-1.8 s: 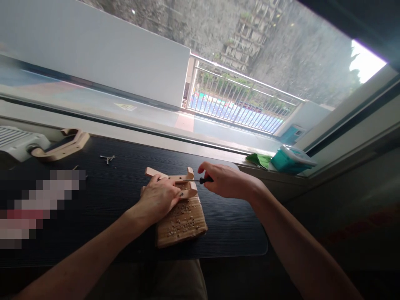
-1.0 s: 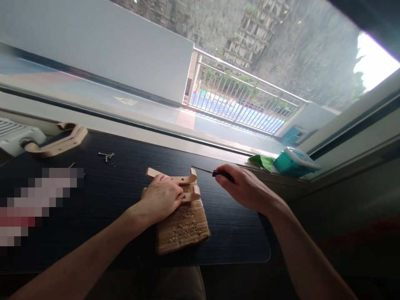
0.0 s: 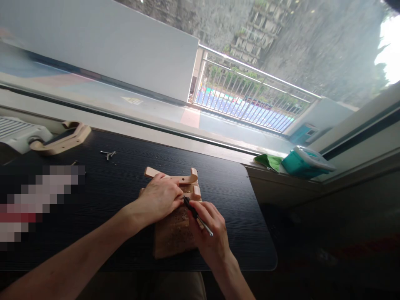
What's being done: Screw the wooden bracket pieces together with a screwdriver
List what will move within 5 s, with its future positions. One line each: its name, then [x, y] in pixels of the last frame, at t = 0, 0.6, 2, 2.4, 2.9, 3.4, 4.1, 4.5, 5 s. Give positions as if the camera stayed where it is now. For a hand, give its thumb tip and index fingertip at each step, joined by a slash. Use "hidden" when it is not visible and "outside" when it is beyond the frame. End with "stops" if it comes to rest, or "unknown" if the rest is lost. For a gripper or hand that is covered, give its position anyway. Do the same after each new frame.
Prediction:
black-handled screwdriver: [197, 217] [212, 198] [190, 187] [189, 186] [188, 186] [186, 187] [184, 188] [187, 185] [183, 189]
right hand: [192, 210]/[186, 201] [202, 196]/[199, 196] [196, 188]/[196, 194] [196, 186]/[195, 192] [194, 186]/[193, 192] [194, 185]/[191, 191] [185, 190]/[183, 188] [190, 188]/[182, 184] [181, 186]/[184, 185]

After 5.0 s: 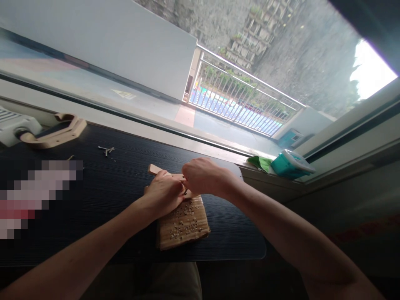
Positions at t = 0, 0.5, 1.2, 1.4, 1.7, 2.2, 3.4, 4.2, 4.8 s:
black-handled screwdriver: [188, 186] [189, 185] [188, 185] [188, 184] [191, 181] [189, 185] [205, 181] [199, 184] [195, 185]
right hand: [186, 183]/[188, 183] [193, 181]/[191, 184] [192, 187]/[188, 187] [190, 184]/[188, 183] [194, 184]/[188, 182] [192, 182]/[189, 183] [210, 182]/[205, 186] [204, 187]/[202, 190] [200, 187]/[197, 189]

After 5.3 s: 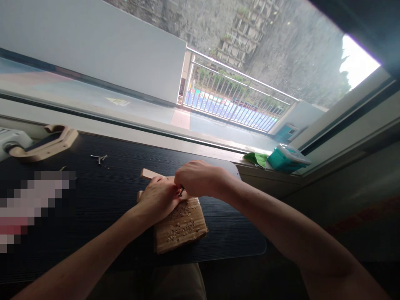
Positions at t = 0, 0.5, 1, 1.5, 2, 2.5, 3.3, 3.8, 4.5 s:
black-handled screwdriver: [182, 188] [183, 187] [181, 190] [180, 187] [180, 191] [181, 191] [187, 181] [184, 187] [187, 187]
left hand: [183, 195]/[182, 195] [185, 194]/[185, 196] [181, 195]/[182, 194] [181, 195]/[184, 193] [181, 194]/[182, 194] [181, 195]/[182, 195] [183, 195]/[176, 205] stops
right hand: [187, 191]/[185, 192] [186, 192]/[186, 187] [184, 185]/[184, 189] [183, 190]/[182, 187] [185, 189]/[182, 191] [186, 190]/[183, 190] [191, 183]/[185, 182] [186, 183]/[184, 183] [191, 183]/[189, 184]

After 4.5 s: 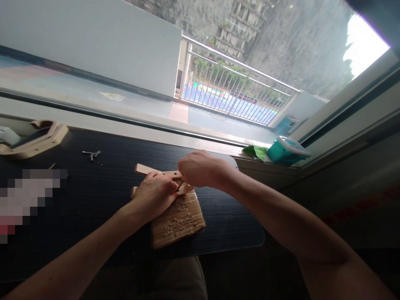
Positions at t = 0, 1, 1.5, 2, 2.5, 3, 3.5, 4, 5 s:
right hand: [186, 177]/[185, 179] [184, 184]/[185, 182] [187, 178]/[182, 179] [182, 179]/[180, 177] [183, 180]/[181, 180] [184, 183]/[181, 183] [178, 182]/[180, 178] [183, 182]/[180, 184] [188, 182]/[184, 183]

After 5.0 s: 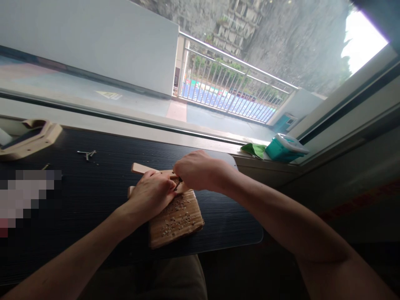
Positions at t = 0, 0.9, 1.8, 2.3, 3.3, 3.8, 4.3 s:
angled wooden bracket: [177, 191] [178, 191] [164, 192] stops
left hand: [179, 189]/[174, 196] [179, 189]/[173, 197] [154, 193]/[146, 175] [159, 198]/[160, 188] [159, 195]/[155, 187] stops
right hand: [186, 180]/[182, 182] [181, 181]/[182, 182] [182, 177]/[183, 178] [180, 181]/[179, 185] [184, 187]/[185, 190] [180, 179]/[178, 183] [185, 180]/[181, 182]

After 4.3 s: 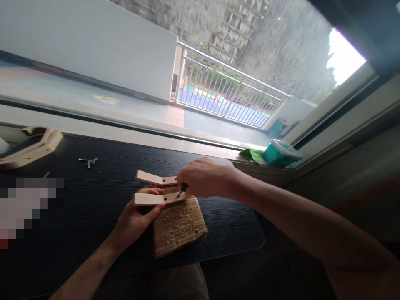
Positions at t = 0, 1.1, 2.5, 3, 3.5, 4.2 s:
black-handled screwdriver: [184, 188] [180, 190] [181, 189] [179, 192] stops
right hand: [190, 187]/[185, 190] [182, 184]/[181, 189] [186, 185]/[184, 188] [178, 185]/[181, 186] stops

